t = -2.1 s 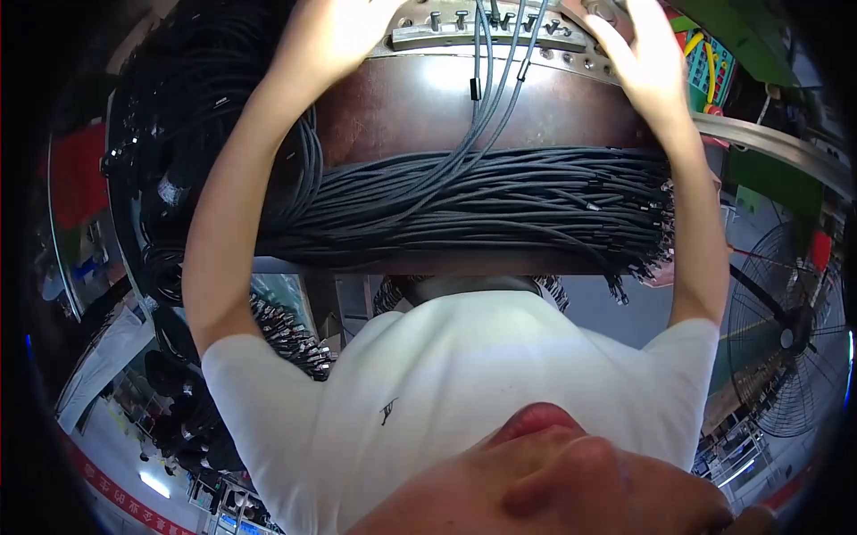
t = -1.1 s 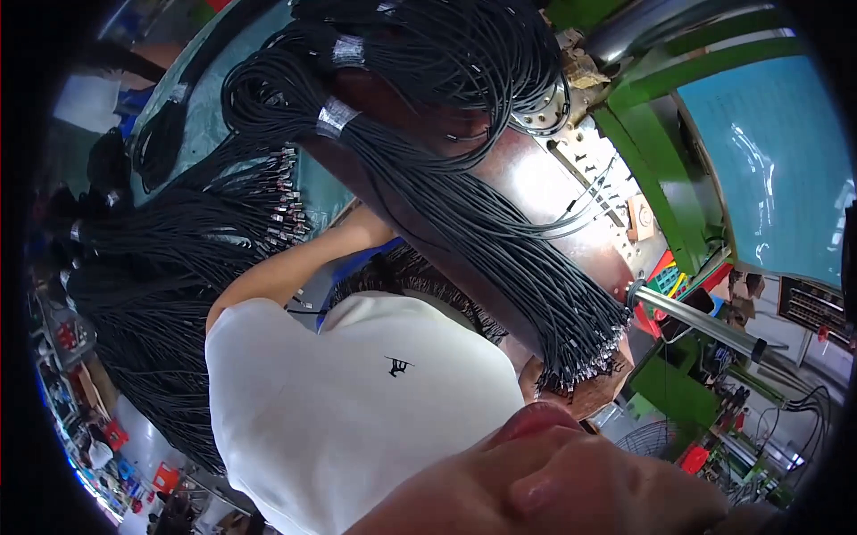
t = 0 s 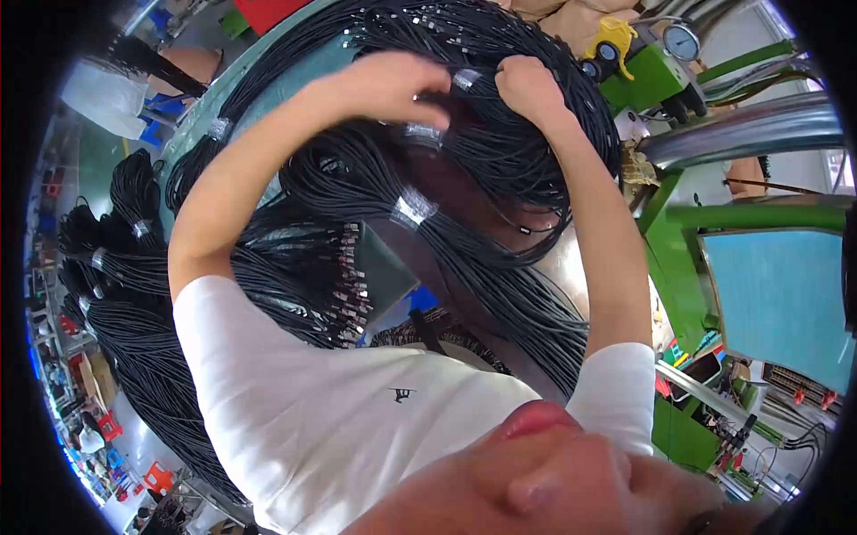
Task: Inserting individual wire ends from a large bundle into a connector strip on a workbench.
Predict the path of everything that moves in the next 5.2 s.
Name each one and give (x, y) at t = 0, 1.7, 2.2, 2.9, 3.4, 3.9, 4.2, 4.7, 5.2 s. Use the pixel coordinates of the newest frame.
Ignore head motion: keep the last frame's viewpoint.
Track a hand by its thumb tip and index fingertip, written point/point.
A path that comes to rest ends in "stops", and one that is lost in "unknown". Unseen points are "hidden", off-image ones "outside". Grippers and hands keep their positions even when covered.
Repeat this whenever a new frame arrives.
taped black cable bundle: (516, 120) hidden hidden (327, 59) (381, 41) (479, 118) stops
taped black cable bundle with metal plugs: (502, 281) (502, 281) (502, 281) (502, 281) (502, 281) (502, 281) (530, 313) (538, 306) (560, 319)
metal connector strip: hidden hidden hidden hidden hidden (608, 274) (602, 309) (614, 308) (614, 308)
right hand: (496, 70)/(505, 66) (293, 147)/(283, 95) outside (419, 47)/(433, 53) (649, 348)/(654, 340) (620, 311)/(631, 297) (623, 314)/(633, 302) (640, 414)/(654, 413) (572, 406)/(612, 386)

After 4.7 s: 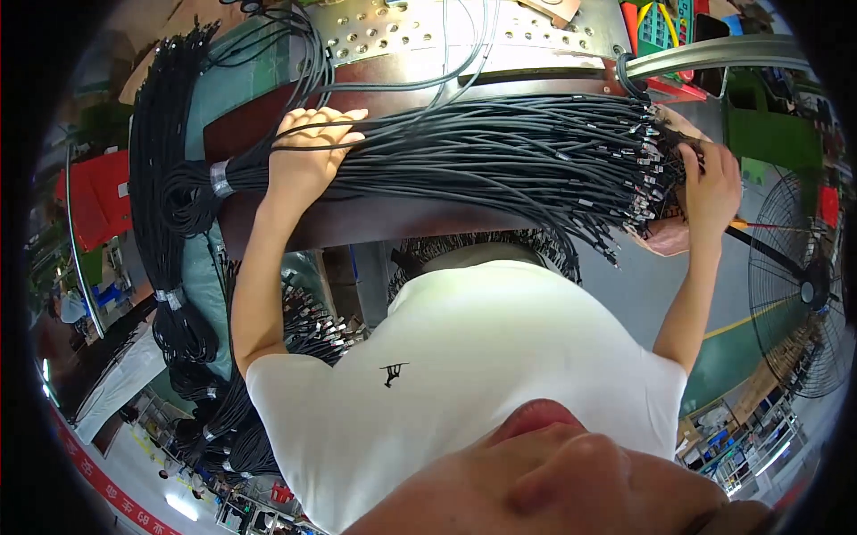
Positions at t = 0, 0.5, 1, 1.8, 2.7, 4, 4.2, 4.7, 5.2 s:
taped black cable bundle with metal plugs: (428, 150) (442, 143) (409, 141) stops
metal connector strip: (536, 67) (536, 67) (536, 67) (508, 68) (516, 101) (517, 97) (511, 97) (525, 94) (518, 97)
small bunch of black cables: hidden hidden (579, 111) (576, 120) (479, 114) (503, 118) (509, 122) (525, 131) (529, 133)
left hand: (358, 136)/(360, 113) (348, 128)/(345, 124) (585, 119)/(549, 123) (573, 145)/(585, 145) (496, 133)/(522, 148) (501, 122)/(538, 132) (509, 129)/(544, 145) (529, 153)/(552, 147) (514, 117)/(540, 137)
right hand: (684, 150)/(701, 137) (595, 201)/(607, 145) (602, 199)/(625, 165) (534, 65)/(532, 51) (532, 97)/(530, 87) (533, 106)/(528, 95) (528, 107)/(526, 95) (573, 83)/(576, 70) (561, 104)/(557, 95)

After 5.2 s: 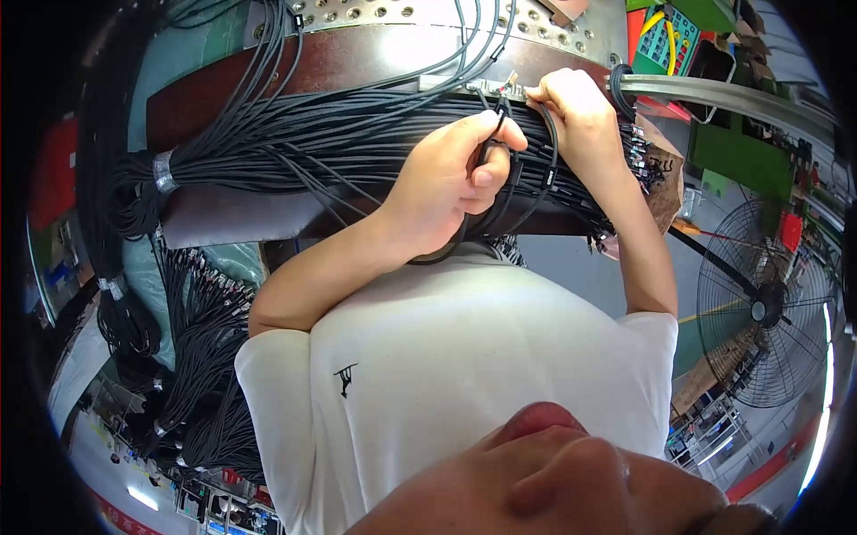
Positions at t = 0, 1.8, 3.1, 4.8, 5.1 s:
metal connector strip: (493, 90) (510, 94) (480, 86) hidden hidden
small bunch of black cables: (485, 33) (503, 27) (68, 130) hidden hidden
small bunch of black cables: (506, 140) (481, 50) stops
left hand: (491, 119)/(517, 146) outside unknown
right hand: (540, 105)/(538, 95) outside (516, 95)/(509, 78) outside outside

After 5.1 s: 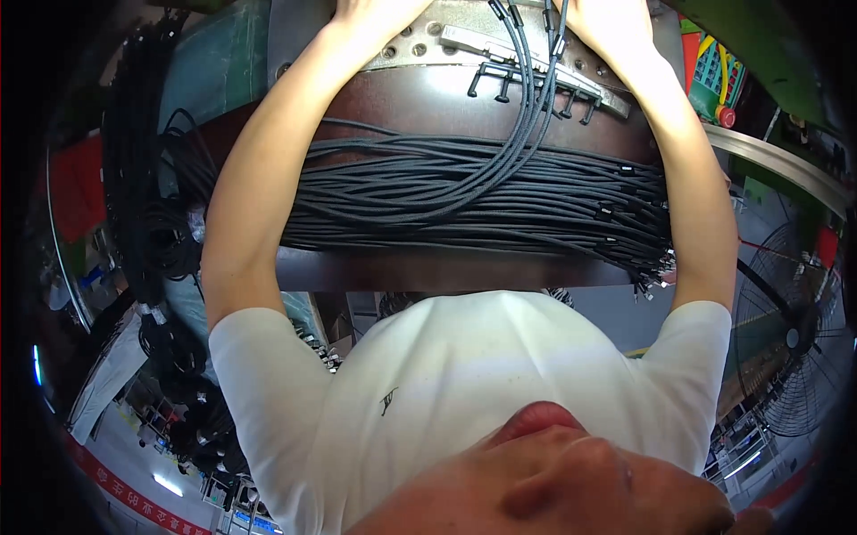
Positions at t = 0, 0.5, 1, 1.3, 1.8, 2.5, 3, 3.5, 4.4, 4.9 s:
metal connector strip: (536, 64) (536, 64) (536, 64) (536, 64) (536, 64) (536, 64) (536, 64) (536, 64) (489, 53) (567, 72)
small bunch of black cables: (536, 87) (536, 87) (536, 87) (536, 87) (536, 87) (536, 87) (536, 87) (294, 74) (351, 75) (351, 75)
left hand: outside outside outside outside (363, 266)/(357, 254) (366, 248)/(362, 232) (573, 327)/(600, 295) (391, 96)/(366, 50) (388, 118)/(383, 94) (509, 203)/(477, 204)
right hand: outside outside outside (589, 9)/(596, 2) (589, 261)/(594, 246) (596, 239)/(601, 222) (646, 153)/(644, 131) (713, 186)/(716, 173) (558, 64)/(539, 42) (628, 167)/(628, 146)

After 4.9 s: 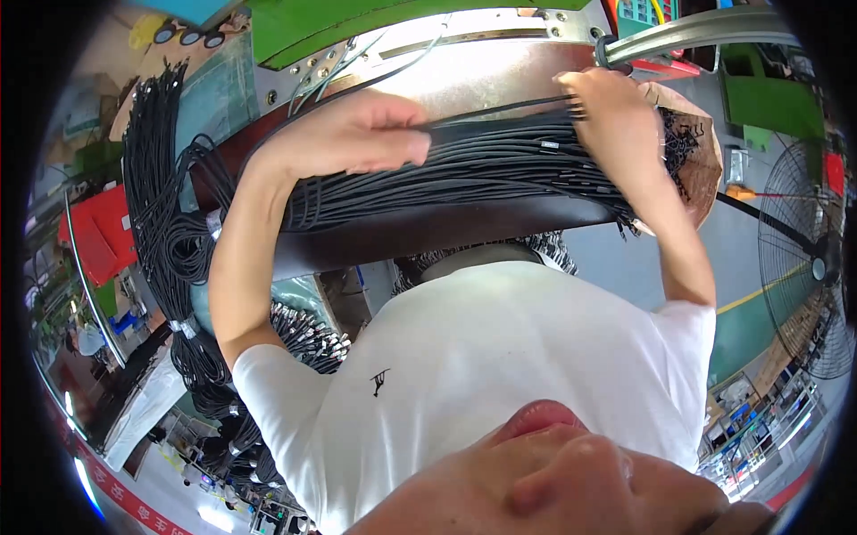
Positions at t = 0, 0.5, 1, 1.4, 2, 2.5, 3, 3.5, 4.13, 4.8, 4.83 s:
metal connector strip: (462, 36) (454, 38) (452, 99) (446, 100) (450, 93) (453, 98) (446, 96) (482, 92) stops
small bunch of black cables: (355, 64) (355, 64) (355, 64) (355, 64) (355, 64) (355, 64) (355, 64) (355, 64) (355, 64) (443, 41) (442, 32)
small bunch of black cables: (495, 112) (532, 144) (485, 141) (468, 160) (458, 136) (478, 140) (486, 131) (476, 135) (514, 138) (518, 144) (518, 144)
left hand: (442, 147)/(424, 160) (543, 167)/(564, 181) (475, 150)/(511, 167) (459, 165)/(485, 184) (444, 143)/(478, 160) (458, 137)/(500, 159) (486, 139)/(509, 167) (400, 92)/(448, 85) (508, 172)/(508, 209) outside outside
right hand: (570, 109)/(562, 89) (522, 73)/(506, 44) (520, 130)/(505, 112) (493, 102)/(481, 91) (466, 96)/(466, 85) (492, 96)/(487, 85) (504, 99)/(490, 88) (527, 102)/(524, 93) (552, 92)/(551, 78) outside outside

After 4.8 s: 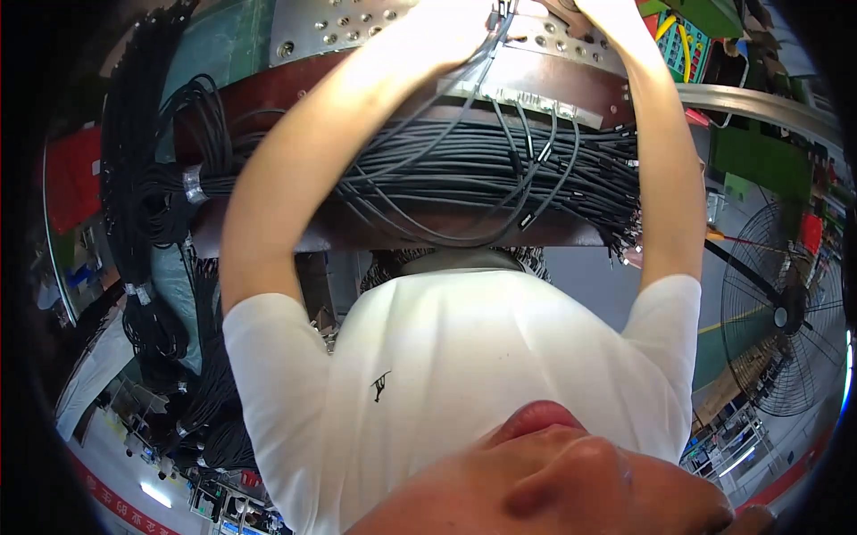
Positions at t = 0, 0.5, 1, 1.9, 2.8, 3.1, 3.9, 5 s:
metal connector strip: hidden hidden (479, 22) (473, 30) (473, 30) (473, 30) (473, 30) (509, 62)
small bunch of black cables: (495, 29) (455, 40) (133, 165) hidden hidden hidden hidden hidden
left hand: outside (447, 18)/(474, 30) (91, 182)/(69, 201) outside outside (346, 258)/(343, 247) (341, 222)/(341, 213) (436, 61)/(420, 40)
right hand: outside outside (536, 71)/(540, 49) outside (578, 19)/(582, 13) (600, 246)/(609, 226) (575, 226)/(577, 210) (541, 54)/(532, 36)

